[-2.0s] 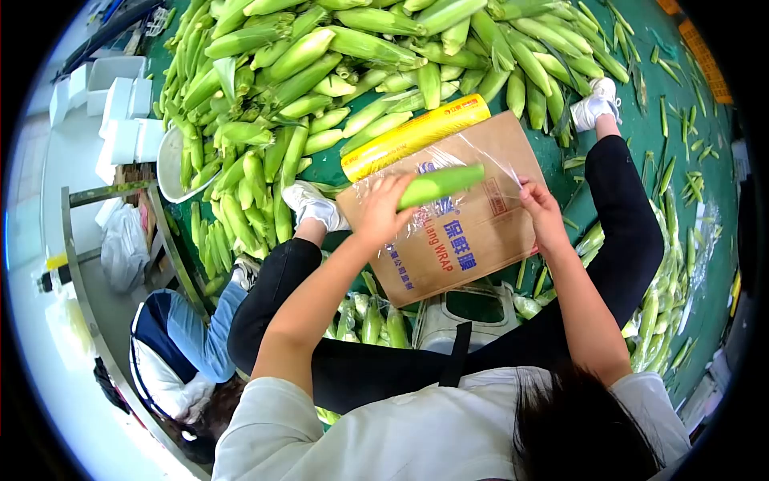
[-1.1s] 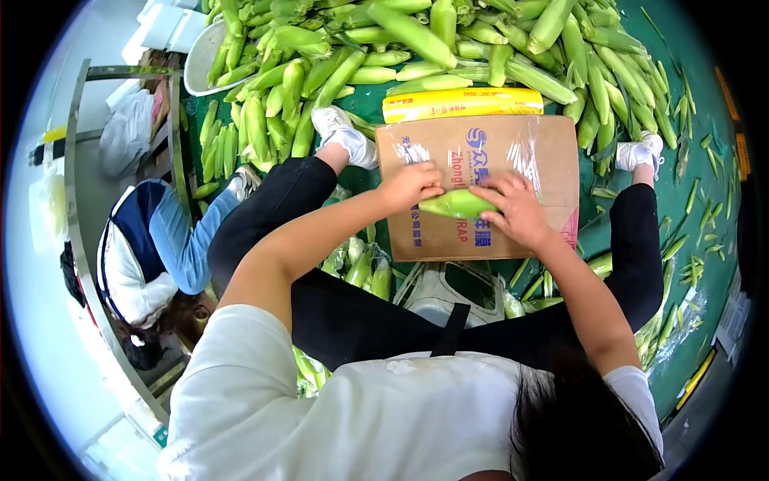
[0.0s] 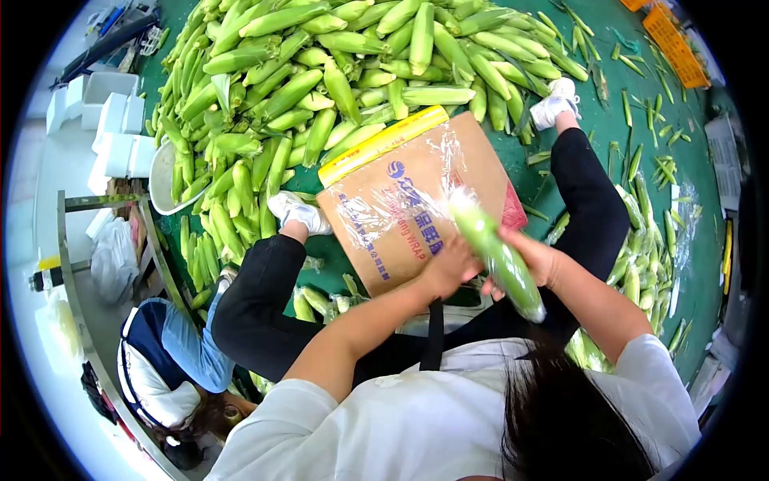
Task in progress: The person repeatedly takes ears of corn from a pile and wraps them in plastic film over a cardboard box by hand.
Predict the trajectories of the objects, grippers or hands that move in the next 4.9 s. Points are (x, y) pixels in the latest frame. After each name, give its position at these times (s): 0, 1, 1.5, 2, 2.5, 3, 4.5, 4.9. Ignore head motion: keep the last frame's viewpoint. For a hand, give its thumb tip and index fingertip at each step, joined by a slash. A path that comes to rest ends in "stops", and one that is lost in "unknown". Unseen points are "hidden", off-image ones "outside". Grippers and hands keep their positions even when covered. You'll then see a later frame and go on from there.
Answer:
green ear of corn: (437, 95) (437, 95) (437, 95) (416, 92) (411, 208) (391, 167) (404, 221) (404, 210)
green corn husk leaf: hidden hidden hidden hidden (426, 184) (695, 169) hidden hidden
left hand: (469, 272)/(480, 257) (579, 476)/(594, 466) (450, 244)/(459, 221) (405, 174)/(400, 157) (411, 211)/(400, 184) (378, 169)/(386, 159) (382, 214)/(379, 203) (410, 168)/(420, 154)
right hand: (496, 231)/(471, 261) (564, 394)/(553, 387) (587, 160)/(591, 144) (438, 96)/(419, 75) (435, 204)/(427, 205) (677, 143)/(702, 144) (397, 202)/(388, 190) (400, 228)/(385, 210)

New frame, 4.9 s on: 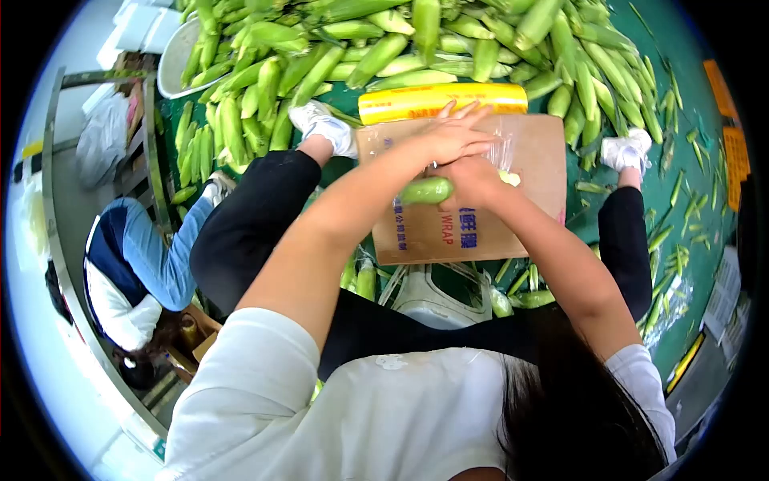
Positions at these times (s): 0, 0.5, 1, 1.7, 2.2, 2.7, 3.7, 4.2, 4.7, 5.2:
green ear of corn: (454, 188) (516, 340) (455, 349) hidden hidden hidden hidden hidden hidden hidden
green ear of corn: (484, 58) (484, 58) (484, 58) (473, 62) (471, 210) (495, 263) (448, 169) (453, 215) (464, 152) (484, 302)
left hand: (481, 147)/(498, 137) (492, 220)/(509, 197) (413, 350)/(424, 328) (199, 339)/(184, 331) (485, 193)/(465, 168) (473, 219)/(512, 218) (443, 225)/(451, 205) (419, 211)/(420, 206) (452, 99)/(464, 87) (480, 213)/(502, 195)
right hand: (445, 208)/(434, 179) (509, 340)/(487, 328) (475, 372)/(457, 327) (466, 58)/(473, 65) (499, 294)/(526, 234) (545, 312)/(547, 266) (464, 185)/(465, 155) (472, 226)/(457, 198) (436, 171)/(432, 134) (481, 296)/(458, 288)

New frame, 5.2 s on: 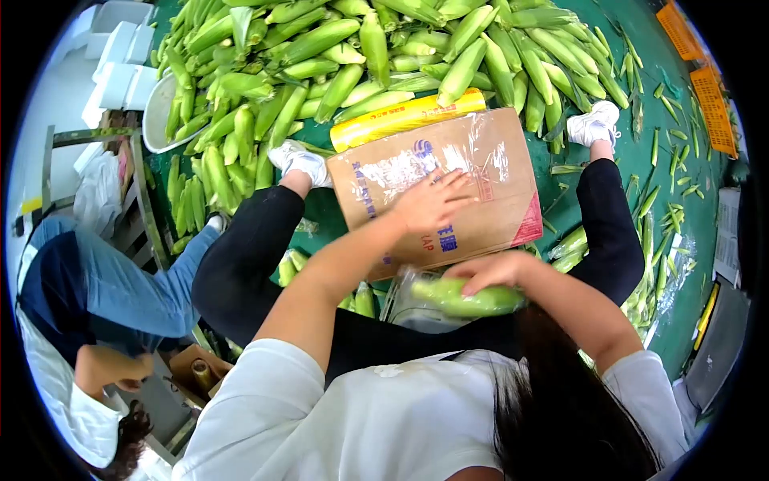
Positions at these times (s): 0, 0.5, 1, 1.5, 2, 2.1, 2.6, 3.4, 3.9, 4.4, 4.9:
green ear of corn: (469, 296) (429, 277) (223, 315) hidden hidden hidden hidden hidden hidden hidden hidden
green ear of corn: hidden hidden hidden (400, 129) (401, 226) (421, 230) (450, 133) (404, 163) (435, 224) (430, 182) (479, 341)
left hand: (452, 214)/(470, 193) (401, 290)/(402, 263) (260, 385)/(253, 369) (240, 367)/(208, 346) (363, 203)/(377, 181) (370, 208)/(416, 182) (447, 158)/(434, 129) (387, 209)/(377, 195) (389, 224)/(392, 217) (432, 140)/(443, 127) (471, 206)/(488, 186)
right hand: (461, 289)/(442, 288) (453, 295)/(436, 260) (395, 73)/(411, 58) (385, 140)/(395, 128) (462, 296)/(454, 231) (488, 290)/(472, 237) (506, 189)/(516, 187) (424, 177)/(410, 147) (447, 217)/(436, 199) (413, 205)/(406, 172) (466, 355)/(453, 350)

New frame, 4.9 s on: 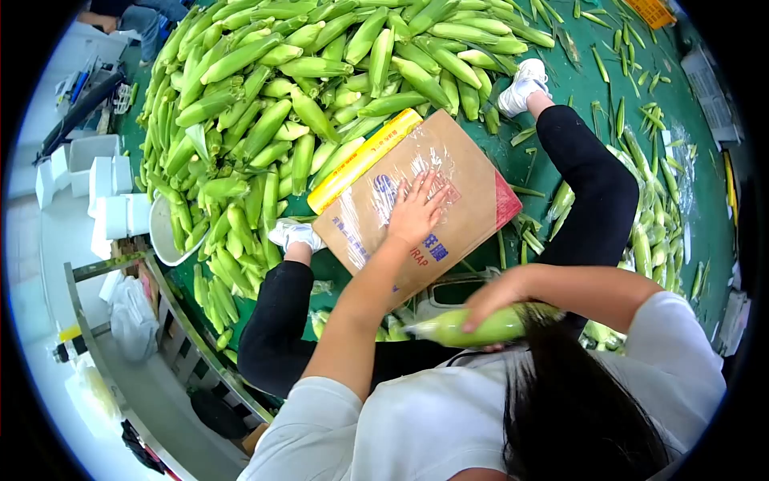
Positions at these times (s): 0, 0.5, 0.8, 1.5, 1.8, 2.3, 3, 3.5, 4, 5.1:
green ear of corn: (483, 325) (565, 345) (612, 344) hidden hidden hidden hidden hidden hidden hidden
green ear of corn: (421, 82) (417, 79) (416, 77) (411, 72) (387, 102) (397, 209) (394, 229) (365, 191) (444, 315) (350, 464)
left hand: (441, 211)/(447, 187) (530, 314)/(562, 300) (590, 308)/(616, 288) (432, 202)/(431, 189) (393, 128)/(394, 132) (382, 229)/(378, 202) (372, 270)/(367, 271) (323, 172)/(313, 154) (408, 193)/(411, 170) (338, 458)/(341, 458)
right hand: (469, 340)/(467, 342) (565, 333)/(537, 329) (596, 373)/(617, 327) (421, 94)/(432, 84) (418, 126)/(416, 114) (476, 186)/(477, 189) (428, 224)/(398, 219) (367, 195)/(359, 175) (448, 330)/(442, 321) (405, 98)/(397, 85)

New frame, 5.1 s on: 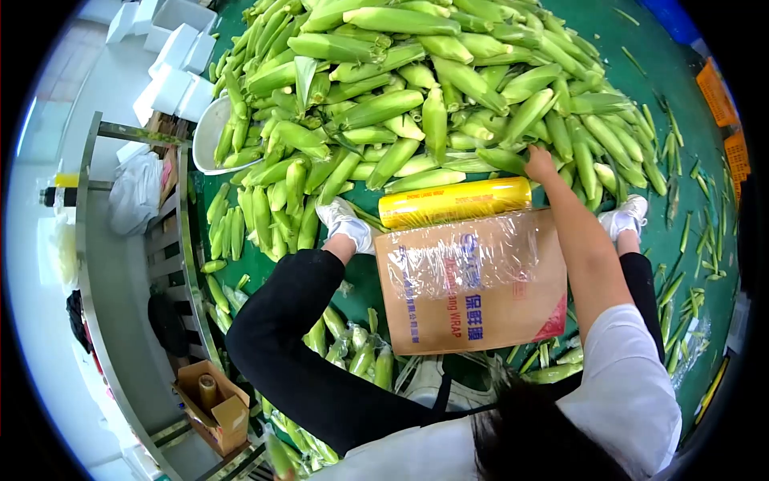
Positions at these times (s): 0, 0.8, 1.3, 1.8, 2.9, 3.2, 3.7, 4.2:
green ear of corn: (507, 161) (479, 248) (448, 260) (460, 299) (527, 426) (569, 447) (566, 446) hidden
left hand: (271, 447)/(273, 446) (453, 271)/(467, 238) (421, 305)/(425, 288) (432, 295)/(436, 282) (481, 337)/(497, 315) (536, 396)/(543, 374) (564, 444)/(556, 457) (445, 146)/(427, 142)
right hand: (527, 166)/(527, 147) (536, 274)/(538, 282) (465, 278)/(463, 255) (480, 308)/(469, 288) (548, 424)/(501, 425) (592, 454)/(592, 419) (658, 425)/(663, 404) (598, 436)/(602, 431)

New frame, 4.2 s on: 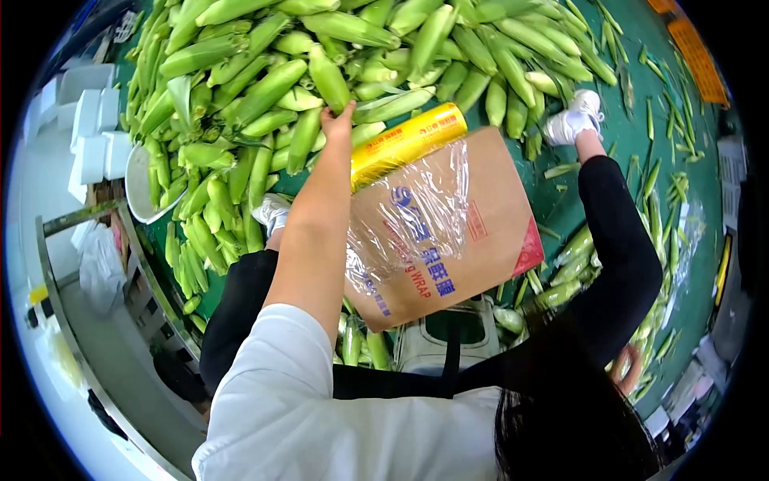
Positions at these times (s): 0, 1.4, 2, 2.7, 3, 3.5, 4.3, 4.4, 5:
green ear of corn: (329, 79) (394, 299) (381, 235) (497, 437) (533, 447) hidden hidden hidden hidden
green ear of corn: (304, 138) (304, 138) (304, 138) (304, 138) (304, 138) (305, 133) (387, 201) (408, 219) (394, 210)
yellow roll of plastic film: (402, 144) (402, 144) (393, 151) (385, 153) stops
left hand: (351, 103)/(333, 105) (356, 296)/(351, 296) (379, 159)/(391, 128) (461, 272)/(474, 245) (483, 378)/(521, 371) (310, 162)/(295, 152) (378, 250)/(354, 214) (389, 258)/(381, 221) (373, 267)/(369, 262)
right hand: (616, 359)/(619, 353) (434, 280)/(411, 258) (386, 238)/(377, 211) (512, 396)/(476, 379) (533, 387)/(502, 385) (583, 405)/(607, 385) (499, 215)/(496, 220) (489, 224)/(489, 227) (418, 236)/(397, 213)

